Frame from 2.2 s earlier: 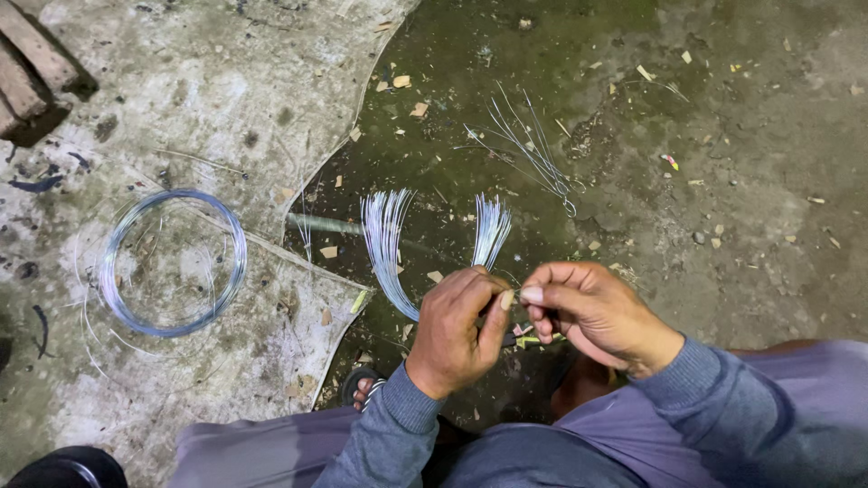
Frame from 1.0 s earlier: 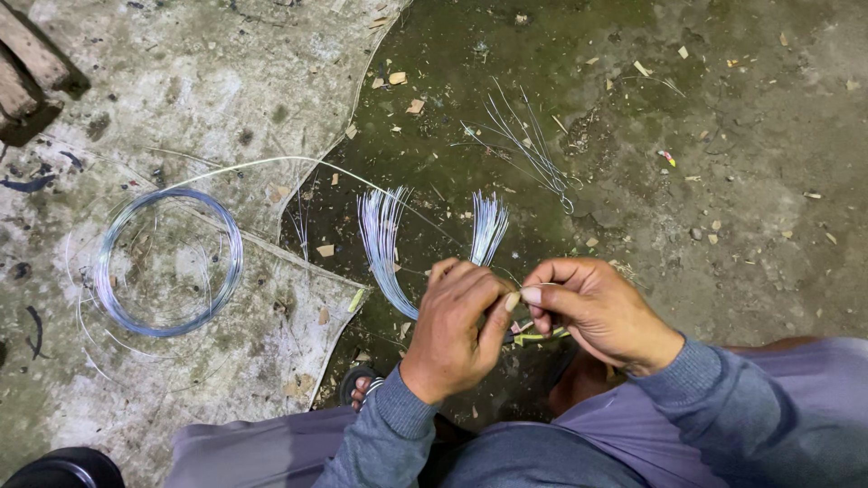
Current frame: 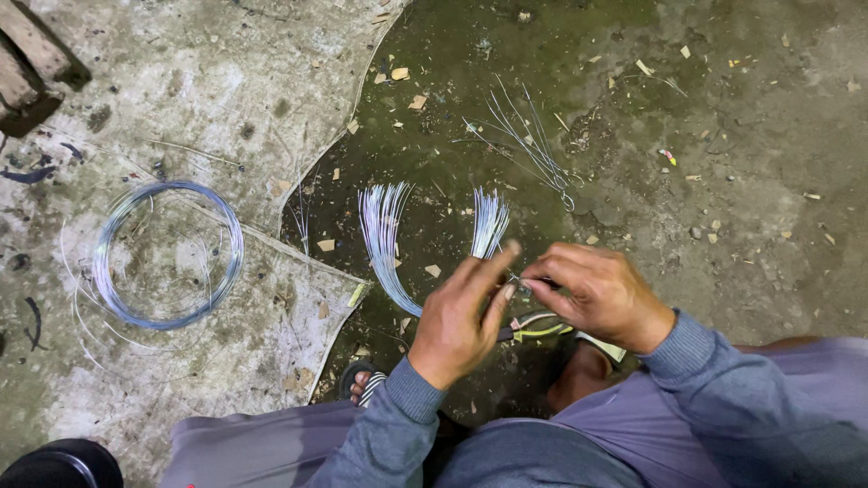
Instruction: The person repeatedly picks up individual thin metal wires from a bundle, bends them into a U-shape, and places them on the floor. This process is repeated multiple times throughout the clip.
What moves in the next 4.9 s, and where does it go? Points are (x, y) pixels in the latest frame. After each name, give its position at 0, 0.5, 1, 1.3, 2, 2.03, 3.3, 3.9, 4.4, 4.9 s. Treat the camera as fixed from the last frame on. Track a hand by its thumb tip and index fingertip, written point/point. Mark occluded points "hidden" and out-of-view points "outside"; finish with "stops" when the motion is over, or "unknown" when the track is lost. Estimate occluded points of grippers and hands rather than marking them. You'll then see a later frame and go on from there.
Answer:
thin metal wire: (513, 278) (526, 289) (664, 209) (686, 57) (554, 141) (554, 141) hidden hidden hidden hidden
thin metal wire: hidden hidden hidden hidden hidden hidden (506, 275) (509, 307) (451, 341) (461, 397)
left hand: (505, 293)/(503, 252) (521, 299)/(526, 285) (469, 279)/(477, 269) (434, 304)/(431, 294) (432, 312)/(430, 317) (433, 312)/(430, 317) (457, 257)/(452, 255) (312, 226)/(313, 201) (353, 218)/(354, 189) (407, 221)/(413, 203)
right hand: (530, 289)/(535, 276) (556, 279)/(571, 289) (827, 153)/(840, 182) (805, 126)/(794, 137) (591, 231)/(592, 191) (588, 238)/(587, 202) (551, 215)/(546, 202) (573, 217)/(580, 176) (508, 284)/(489, 250) (479, 347)/(472, 344)

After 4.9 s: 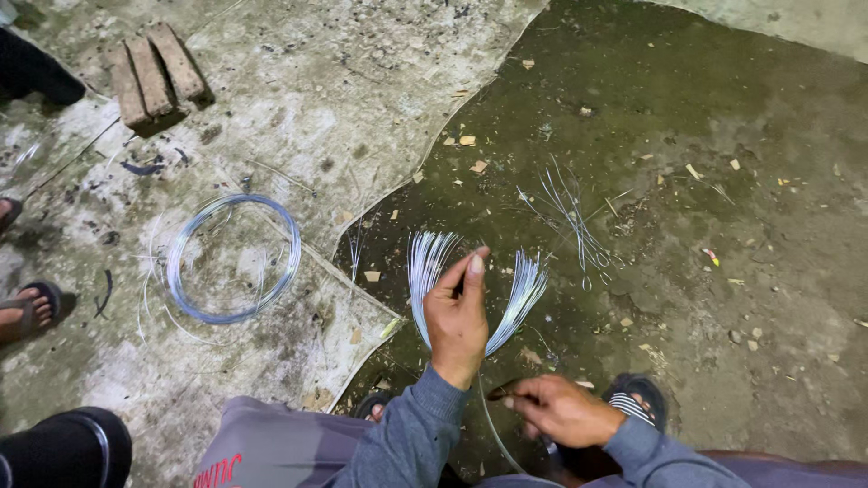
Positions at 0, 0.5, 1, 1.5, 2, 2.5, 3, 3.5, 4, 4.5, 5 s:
thin metal wire: (499, 441) (551, 336) (553, 341) (494, 341) (506, 323) (534, 322) (533, 322) (512, 281) (511, 282) (489, 267) (486, 269)
left hand: (477, 265)/(483, 251) (541, 299)/(542, 286) (542, 307)/(543, 294) (457, 263)/(473, 254) (429, 262)/(443, 258) (358, 275)/(378, 278) (333, 281)/(347, 281) (386, 251)/(392, 228) (571, 329)/(566, 302) (562, 322)/(563, 318) (560, 327)/(560, 326)
right hand: (516, 401)/(508, 398) (560, 293)/(564, 267) (558, 299)/(560, 282) (501, 351)/(502, 332) (545, 351)/(551, 339) (626, 347)/(635, 334) (642, 350)/(652, 336) (628, 318)/(627, 316) (587, 330)/(588, 329) (585, 334)/(571, 334) (577, 333)/(572, 340)

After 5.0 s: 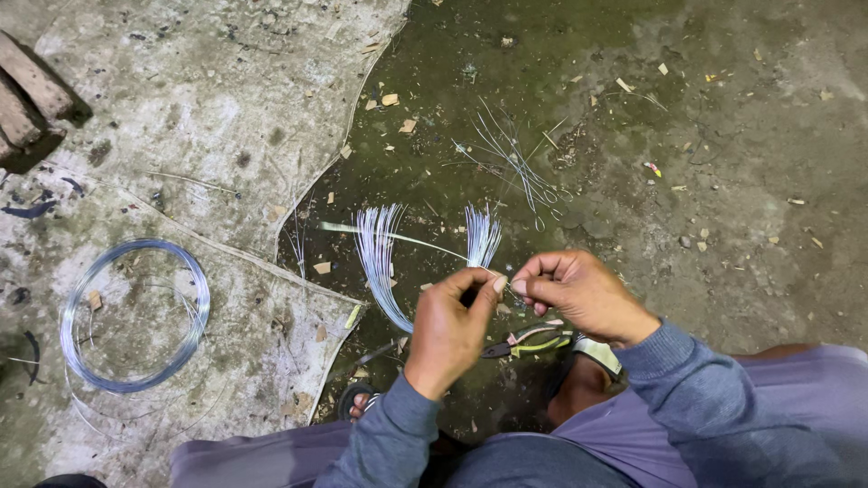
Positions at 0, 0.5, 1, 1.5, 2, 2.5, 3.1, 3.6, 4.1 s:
thin metal wire: (414, 241) (429, 209) (404, 230) (402, 203) (412, 215) (414, 238) (497, 281) (518, 292) (626, 166)
left hand: (497, 286)/(499, 285) (495, 301)/(493, 312) (496, 299)/(489, 301) (501, 309)/(496, 320) (498, 313)/(492, 318) (504, 311)/(499, 314) (499, 301)/(483, 256) (498, 304)/(502, 291) (433, 300)/(438, 294)
right hand: (519, 286)/(516, 294) (516, 311)/(520, 300) (528, 298)/(516, 298) (525, 311)/(520, 312) (536, 322)/(525, 301) (521, 309)/(517, 313) (521, 297)/(518, 290) (533, 278)/(551, 299) (841, 137)/(825, 181)

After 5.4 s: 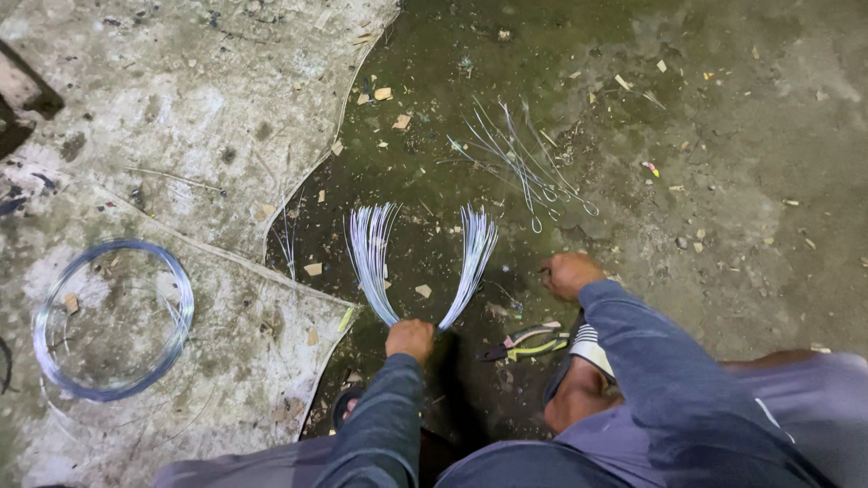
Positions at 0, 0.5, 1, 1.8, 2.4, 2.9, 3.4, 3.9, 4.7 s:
thin metal wire: hidden (485, 283) (490, 301) (463, 287) (446, 357) (475, 422) (491, 338) (497, 342) (436, 333)
left hand: (426, 332)/(423, 335) (438, 322)/(430, 320) (479, 316)/(479, 307) (406, 278)/(384, 245) (335, 258)/(336, 232) (379, 258)/(385, 235) (472, 296)/(473, 275) (482, 302)/(483, 283) (382, 271)/(401, 256)
right hand: (543, 279)/(537, 269) (505, 293)/(508, 288) (509, 254)/(507, 248) (504, 259)/(508, 243) (535, 297)/(519, 264) (496, 343)/(478, 325) (494, 286)/(496, 251) (496, 288)/(499, 271) (448, 339)/(445, 327)

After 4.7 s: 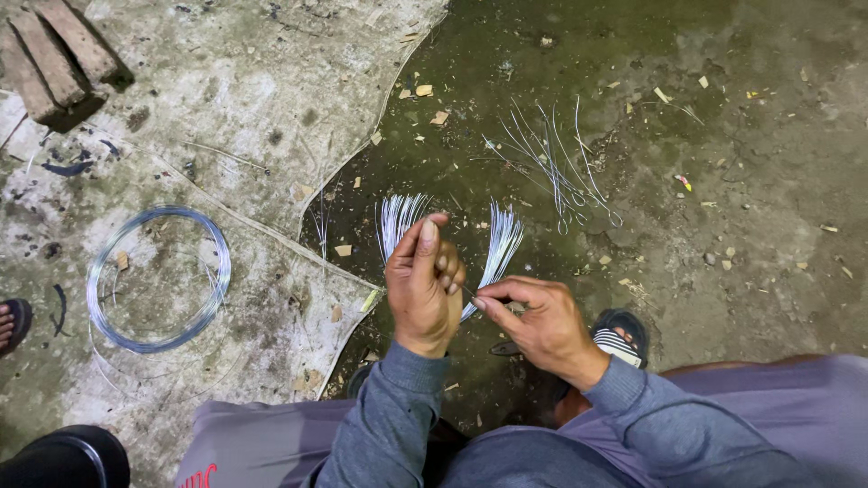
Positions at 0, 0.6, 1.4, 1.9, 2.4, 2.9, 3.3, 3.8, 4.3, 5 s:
thin metal wire: (469, 296) (464, 287) (481, 278) (467, 219) (460, 238) (461, 230) (534, 277) (476, 190) (536, 292) (477, 190)
left hand: (426, 231)/(444, 220) (275, 258)/(300, 254) (275, 253)/(299, 248) (542, 276)/(527, 256) (532, 280)/(538, 277) (525, 274)/(529, 269) (528, 283)/(526, 280) (533, 304)/(528, 324) (538, 308)/(530, 304) (527, 318)/(527, 339)
right hand: (479, 304)/(477, 293) (563, 301)/(572, 290) (583, 297)/(585, 289) (559, 264)/(557, 264) (545, 289)/(538, 292) (546, 278)/(541, 286) (539, 284)/(536, 288) (557, 332)/(555, 312) (560, 305)/(551, 316) (561, 350)/(547, 320)

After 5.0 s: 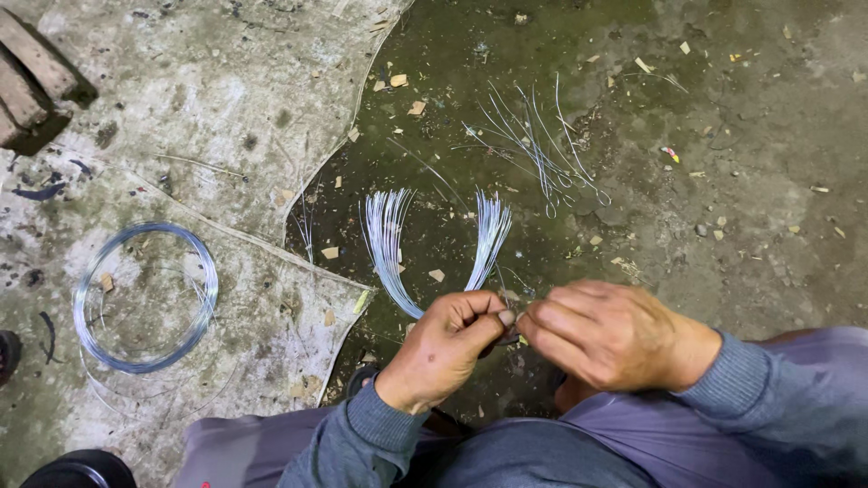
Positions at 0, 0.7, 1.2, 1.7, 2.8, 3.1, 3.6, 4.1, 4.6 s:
thin metal wire: (448, 186) (358, 253) (440, 213) (461, 221) (657, 233) (809, 47) (647, 104) (553, 164) (553, 164)
left hand: (509, 315)/(510, 336) (501, 317)/(494, 313) (499, 321)/(495, 337) (488, 305)/(490, 278) (480, 309)/(485, 302) (413, 275)/(412, 277) (429, 322)/(430, 309) (431, 318)/(429, 322) (436, 311)/(438, 307)
right hand: (544, 347)/(527, 318) (525, 311)/(520, 319) (517, 329)/(519, 317) (513, 313)/(516, 300) (779, 147)/(786, 168) (757, 132)/(756, 144) (682, 128)/(681, 128) (597, 224)/(597, 188) (593, 226)/(591, 201)

